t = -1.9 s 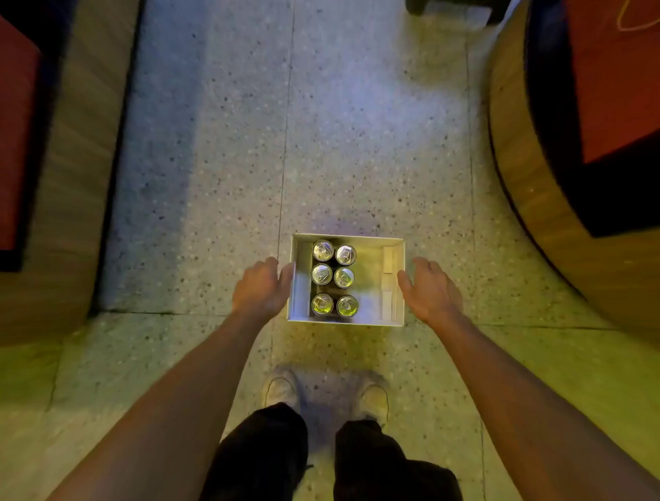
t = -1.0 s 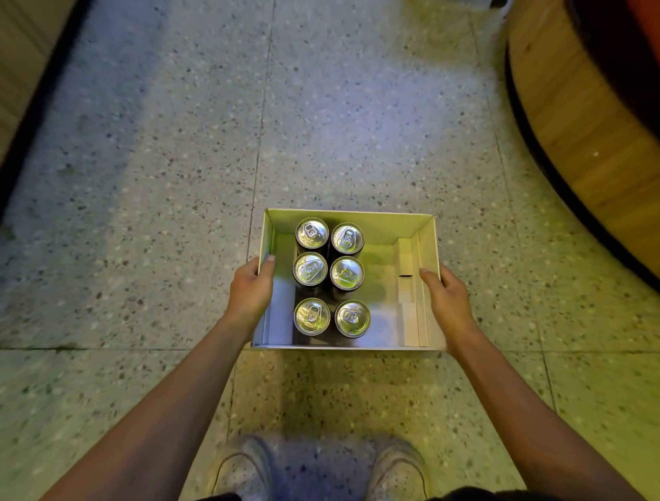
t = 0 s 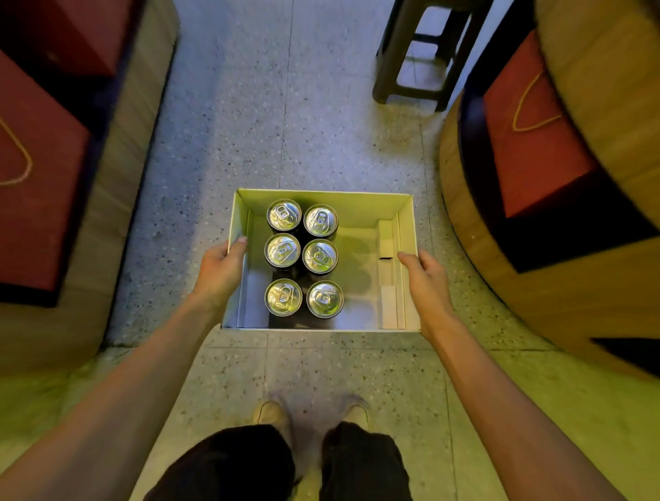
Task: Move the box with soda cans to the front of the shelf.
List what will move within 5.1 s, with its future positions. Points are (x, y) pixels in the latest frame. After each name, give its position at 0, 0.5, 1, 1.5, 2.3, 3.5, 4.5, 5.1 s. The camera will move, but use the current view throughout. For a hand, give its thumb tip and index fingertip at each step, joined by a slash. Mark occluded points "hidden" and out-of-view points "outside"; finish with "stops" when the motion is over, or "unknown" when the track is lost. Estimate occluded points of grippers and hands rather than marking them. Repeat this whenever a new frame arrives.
white cardboard box: (323, 261) outside hidden outside outside outside outside outside
black Pepsi can: (284, 299) hidden hidden outside outside outside outside outside
black Pepsi can: (325, 301) hidden hidden outside outside outside outside outside
black Pepsi can: (283, 252) outside hidden outside outside outside outside outside
black Pepsi can: (320, 258) outside hidden outside outside outside outside outside
black Pepsi can: (284, 217) outside hidden outside outside outside outside outside
black Pepsi can: (320, 222) outside hidden outside outside outside outside outside
right hand: (404, 253)/(396, 239) outside unknown

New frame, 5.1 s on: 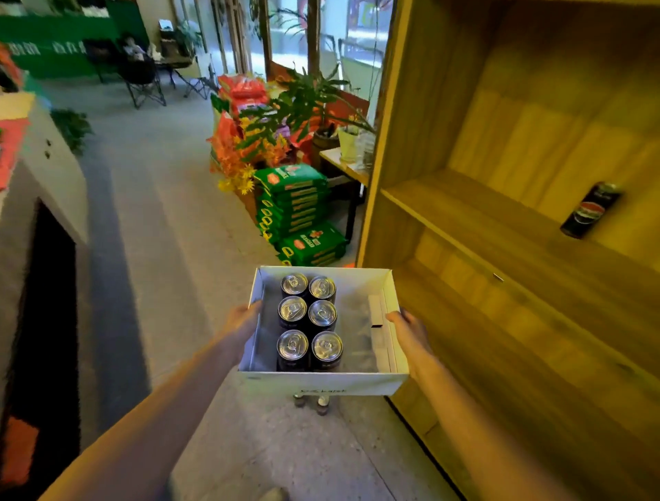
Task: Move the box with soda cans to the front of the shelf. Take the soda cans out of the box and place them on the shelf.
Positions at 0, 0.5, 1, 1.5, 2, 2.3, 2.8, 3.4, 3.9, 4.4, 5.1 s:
white cardboard box: (324, 329) (377, 324) (409, 400) (395, 440) (383, 449) stops
black Pepsi can: (293, 350) (342, 322) (374, 387) (370, 432) (365, 444) (361, 443) (360, 443) (358, 442) (359, 442) (373, 421) (462, 290)
black Pepsi can: (327, 351) (364, 340) (392, 413) (381, 452) (373, 458) (370, 456) (368, 457) (365, 454) (366, 455) (377, 437) (476, 309)
black Pepsi can: (292, 312) (364, 299) (398, 370) (387, 418) (378, 432) stops
black Pepsi can: (322, 316) (384, 316) (414, 396) (398, 438) (386, 447) stops
black Pepsi can: (294, 285) (381, 281) (417, 356) (402, 407) (388, 423) stops
black Pepsi can: (322, 288) (400, 296) (434, 379) (413, 426) (396, 437) stops
left hand: (262, 299)/(267, 311) (352, 273)/(351, 282) (390, 338)/(381, 349) (380, 395)/(378, 400) (372, 413)/(371, 420) (368, 414)/(367, 420) (368, 416)/(363, 423) (358, 456)/(365, 440) (358, 454)/(364, 442) (378, 428)/(384, 416) (485, 297)/(491, 277)
right hand: (389, 316)/(386, 310) (445, 362)/(451, 358) (471, 460)/(466, 453) (428, 481)/(424, 474) (410, 480)/(408, 476) (404, 478)/(402, 472) (403, 475)/(407, 473) (361, 458)/(374, 455) (360, 454)/(370, 457) (379, 436)/(393, 435) (484, 309)/(516, 308)

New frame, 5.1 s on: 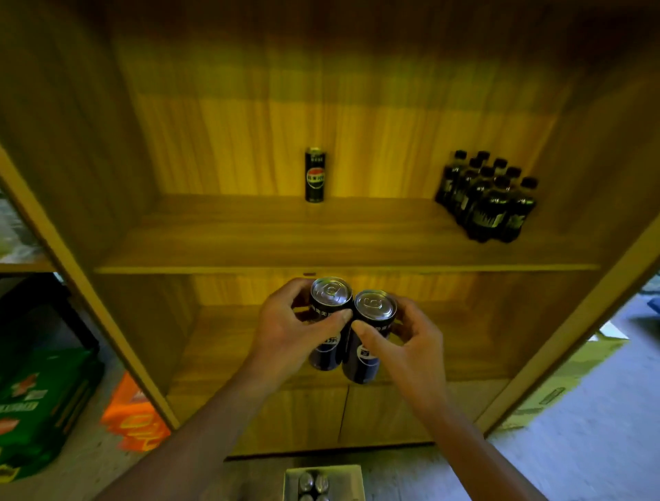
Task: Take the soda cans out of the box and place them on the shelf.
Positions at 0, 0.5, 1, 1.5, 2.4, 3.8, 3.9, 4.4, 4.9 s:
black Pepsi can: (329, 322) (324, 221) (320, 223) (319, 213) (313, 186) (318, 180) stops
black Pepsi can: (368, 335) (369, 186) (352, 219) (346, 206) (338, 174) stops
left hand: (349, 307)/(333, 282) (343, 200)/(329, 186) (337, 203)/(317, 190) (328, 210)/(314, 194) (323, 182)/(310, 171) (319, 265)/(313, 243) (318, 283)/(312, 260) (310, 433)/(303, 417) outside/(303, 496)
right hand: (359, 321)/(375, 293) (357, 212)/(374, 203) (341, 207)/(355, 195) (341, 205)/(349, 195) (333, 171)/(340, 165) (344, 256)/(353, 233) (337, 277)/(346, 255) (324, 434)/(330, 415) outside/(332, 498)

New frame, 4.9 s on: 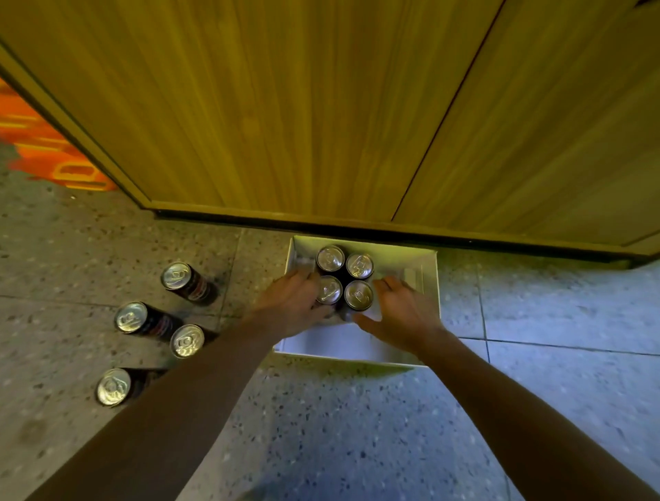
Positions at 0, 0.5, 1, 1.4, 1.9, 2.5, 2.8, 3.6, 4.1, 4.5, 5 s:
black Pepsi can: (328, 292) (328, 291) outside hidden hidden hidden hidden hidden hidden hidden hidden
black Pepsi can: (357, 299) (357, 295) (534, 11) hidden hidden hidden hidden hidden hidden hidden hidden
left hand: (334, 308)/(320, 281) (339, 309)/(324, 278) outside unknown
right hand: (354, 317)/(375, 293) (347, 310)/(361, 298) outside unknown

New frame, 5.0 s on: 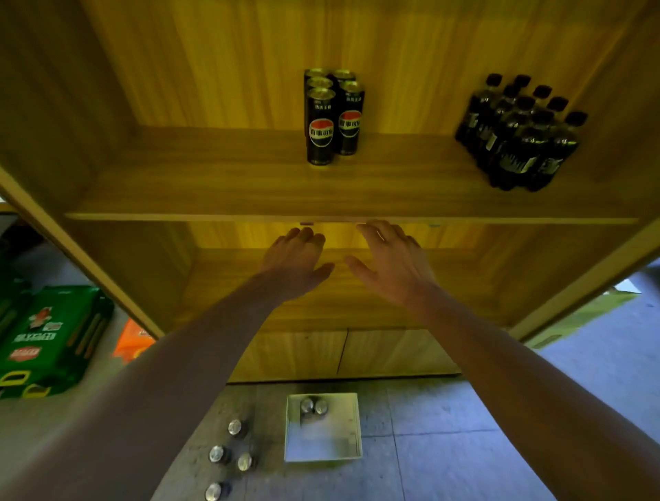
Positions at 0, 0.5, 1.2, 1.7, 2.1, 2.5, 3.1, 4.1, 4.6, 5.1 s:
black Pepsi can: (307, 407) (307, 407) (307, 409) (307, 410) (304, 362) (300, 225) (322, 154) (327, 138) (324, 132) (325, 126)
black Pepsi can: (321, 408) (321, 408) (320, 412) (323, 408) (328, 364) (340, 242) (359, 169) (355, 136) (351, 126) (353, 117)
left hand: (332, 263)/(318, 239) (314, 388)/(304, 376) (313, 417)/(306, 406) (314, 412)/(309, 400) (314, 363)/(306, 342) (321, 226)/(306, 203) (336, 153)/(321, 141) (335, 151)/(318, 138) (333, 145)/(315, 135) (328, 204)/(314, 165)
right hand: (349, 257)/(362, 225) (324, 385)/(332, 368) (314, 420)/(323, 403) (318, 411)/(326, 397) (321, 365)/(331, 345) (331, 240)/(348, 220) (348, 154)/(357, 145) (346, 155)/(358, 136) (343, 146)/(354, 129) (350, 191)/(361, 160)

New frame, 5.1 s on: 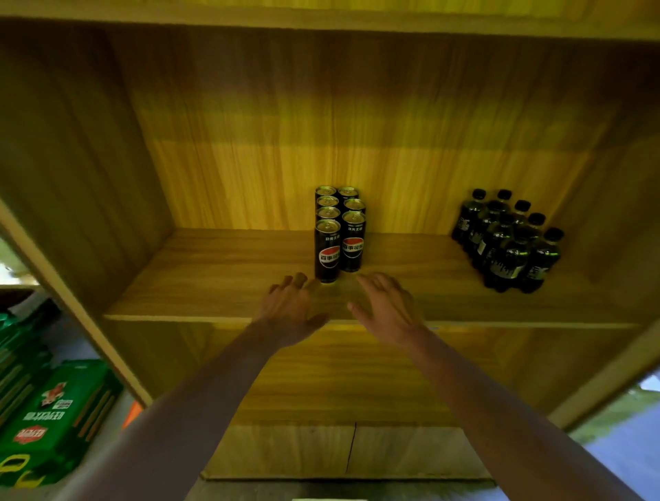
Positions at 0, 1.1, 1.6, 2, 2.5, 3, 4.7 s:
black Pepsi can: outside outside outside outside outside outside (326, 275)
black Pepsi can: outside outside outside outside outside outside (357, 276)
left hand: (329, 319)/(319, 281) outside outside outside outside outside (335, 279)/(327, 259)
right hand: (349, 305)/(360, 275) outside outside outside outside outside (348, 278)/(359, 260)

